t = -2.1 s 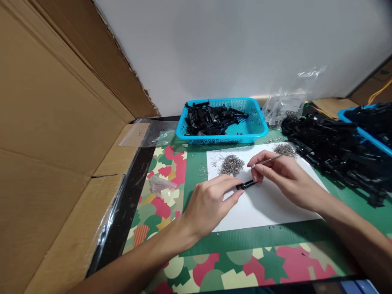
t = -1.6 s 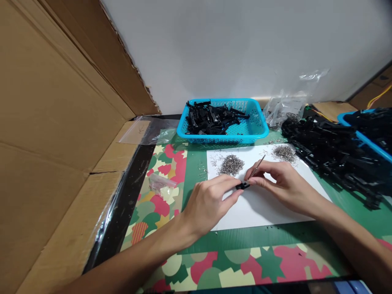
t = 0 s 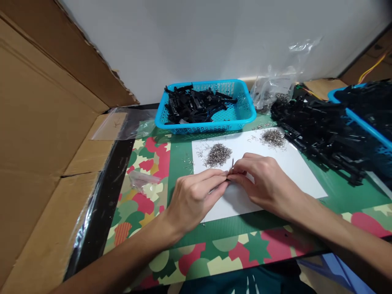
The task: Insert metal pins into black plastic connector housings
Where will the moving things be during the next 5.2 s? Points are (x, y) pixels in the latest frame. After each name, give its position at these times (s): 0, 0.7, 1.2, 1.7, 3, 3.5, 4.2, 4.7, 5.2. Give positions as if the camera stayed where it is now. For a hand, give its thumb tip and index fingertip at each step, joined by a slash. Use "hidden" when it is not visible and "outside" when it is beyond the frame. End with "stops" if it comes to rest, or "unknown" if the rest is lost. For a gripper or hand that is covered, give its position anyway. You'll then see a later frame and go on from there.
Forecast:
black plastic connector housing: (228, 180) (232, 166) (254, 141) hidden hidden hidden hidden hidden hidden
black plastic connector housing: hidden hidden hidden hidden (230, 105) (207, 165) (212, 169) (218, 175) (218, 167)
thin metal tweezers: (232, 166) (249, 148) (277, 133) (320, 64) (254, 98) (239, 158) (296, 128) (345, 164) (274, 136)
left hand: (225, 183)/(230, 181) (214, 174)/(220, 166) (210, 177)/(221, 160) unknown
right hand: (233, 174)/(233, 182) (243, 151)/(243, 157) (269, 137)/(266, 138) (301, 67)/(310, 81) (229, 105)/(225, 105) (235, 157)/(227, 150) (293, 132)/(295, 139) (337, 166)/(333, 163) (266, 133)/(256, 142)

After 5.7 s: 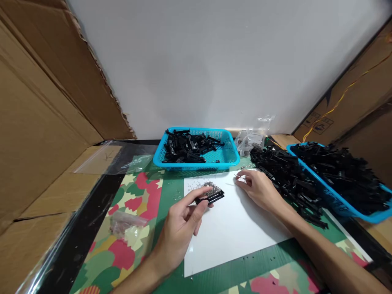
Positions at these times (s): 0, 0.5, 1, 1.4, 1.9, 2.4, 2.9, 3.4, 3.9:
black plastic connector housing: (211, 197) (204, 189) (206, 197) (207, 197) (217, 199) (226, 217) stops
thin metal tweezers: (243, 180) (237, 189) (236, 200) (232, 202) (250, 190) (239, 198) (238, 203) (240, 205) (247, 186)
left hand: (206, 199)/(212, 191) (212, 204)/(213, 205) (220, 215)/(221, 210) (216, 210)/(218, 214) (221, 217)/(226, 212) (224, 231)/(226, 234) (225, 230)/(229, 234) (228, 230)/(227, 237) (228, 227)/(227, 233)
right hand: (238, 180)/(235, 181) (237, 189)/(235, 190) (226, 208)/(228, 211) (219, 211)/(221, 216) (233, 196)/(234, 201) (233, 210)/(235, 217) (232, 209)/(239, 217) (232, 211)/(241, 218) (242, 183)/(242, 199)

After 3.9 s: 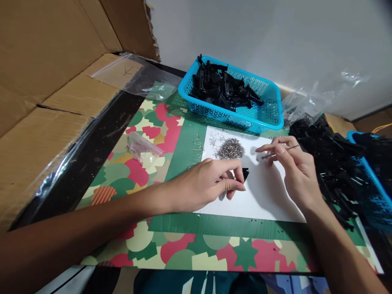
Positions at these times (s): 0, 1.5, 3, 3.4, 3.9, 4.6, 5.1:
black plastic connector housing: (244, 174) (245, 177) (241, 176) (240, 169) (242, 164) (227, 149) (219, 147)
thin metal tweezers: (281, 152) (265, 158) (258, 158) (306, 136) (267, 140) (258, 146) (249, 158)
left hand: (242, 184)/(240, 189) (237, 190)/(236, 199) (232, 188)/(229, 195) (243, 176)/(230, 182) (246, 178)/(232, 179) (232, 166)/(234, 171) (233, 166)/(230, 169)
right hand: (276, 146)/(265, 164) (249, 171)/(249, 175) (248, 168)/(245, 172) (290, 138)/(284, 140) (263, 144)/(256, 143) (251, 149)/(248, 152) (240, 161)/(237, 164)

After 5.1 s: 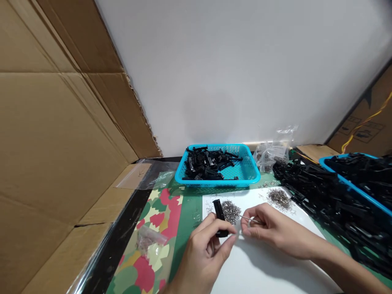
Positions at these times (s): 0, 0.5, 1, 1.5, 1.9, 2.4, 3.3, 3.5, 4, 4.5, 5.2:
black plastic connector housing: (220, 217) (221, 214) (222, 216) (222, 216) (222, 217) (222, 216) (227, 215) (231, 220) stops
thin metal tweezers: (251, 220) (255, 201) (243, 195) (245, 199) (244, 198) (251, 195) (256, 215) (257, 233) (255, 235) (251, 234) (255, 235)
left hand: (236, 235)/(237, 238) (230, 230)/(236, 237) (230, 233)/(235, 240) (231, 236)/(234, 240) (230, 236)/(234, 240) (231, 236)/(235, 240) (240, 239)/(244, 240) (244, 242)/(243, 244) (242, 242)/(241, 244) (233, 236)/(237, 252) (232, 228)/(230, 246)
right hand: (243, 227)/(244, 229) (248, 206)/(250, 212) (234, 196)/(231, 194) (238, 203)/(235, 206) (237, 202)/(238, 206) (243, 200)/(241, 203) (245, 224)/(248, 225) (243, 243)/(243, 239) (240, 241)/(239, 240) (239, 237)/(236, 242) (243, 232)/(234, 236)

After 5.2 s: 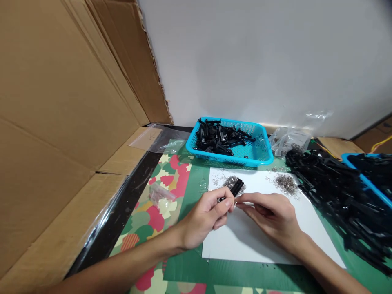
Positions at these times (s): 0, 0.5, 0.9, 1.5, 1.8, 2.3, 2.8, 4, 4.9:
black plastic connector housing: (235, 191) (228, 182) (227, 183) (226, 182) (229, 182) (236, 188) (238, 189) stops
thin metal tweezers: (255, 207) (247, 204) (247, 207) (245, 206) (254, 205) (253, 223) (249, 224) (245, 223) (252, 224)
left hand: (236, 197)/(230, 212) (235, 196)/(232, 208) (236, 199)/(235, 207) (234, 194)/(236, 207) (232, 195)/(242, 203) (234, 201)/(234, 178) (234, 204)/(239, 179) (234, 204)/(241, 181) (237, 205)/(241, 182)
right hand: (244, 203)/(235, 205) (246, 204)/(239, 205) (243, 205)/(237, 205) (238, 202)/(236, 205) (244, 200)/(241, 202) (246, 209)/(241, 213) (249, 208)/(243, 217) (252, 210)/(239, 204) (248, 208)/(241, 214)

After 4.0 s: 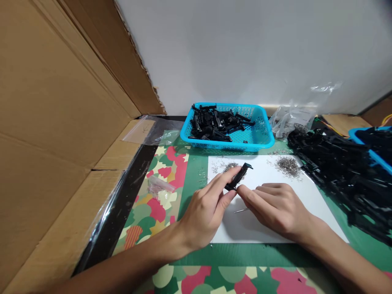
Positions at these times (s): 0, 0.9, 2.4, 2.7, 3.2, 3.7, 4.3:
black plastic connector housing: (239, 176) (238, 178) (242, 183) (239, 183) (247, 196) (246, 195) (245, 192)
thin metal tweezers: (244, 210) (252, 210) (256, 201) (256, 193) (283, 170) (263, 173) (251, 174)
left hand: (233, 191)/(239, 167) (235, 193)/(239, 168) (233, 183)/(237, 179) (243, 191)/(233, 181) (240, 202)/(241, 196) (238, 199)/(242, 195) (238, 198)/(241, 192)
right hand: (251, 196)/(237, 191) (246, 194)/(240, 201) (251, 188)/(241, 193) (250, 186)/(244, 187) (277, 159)/(255, 170) (249, 179)/(244, 182) (241, 185)/(243, 189)

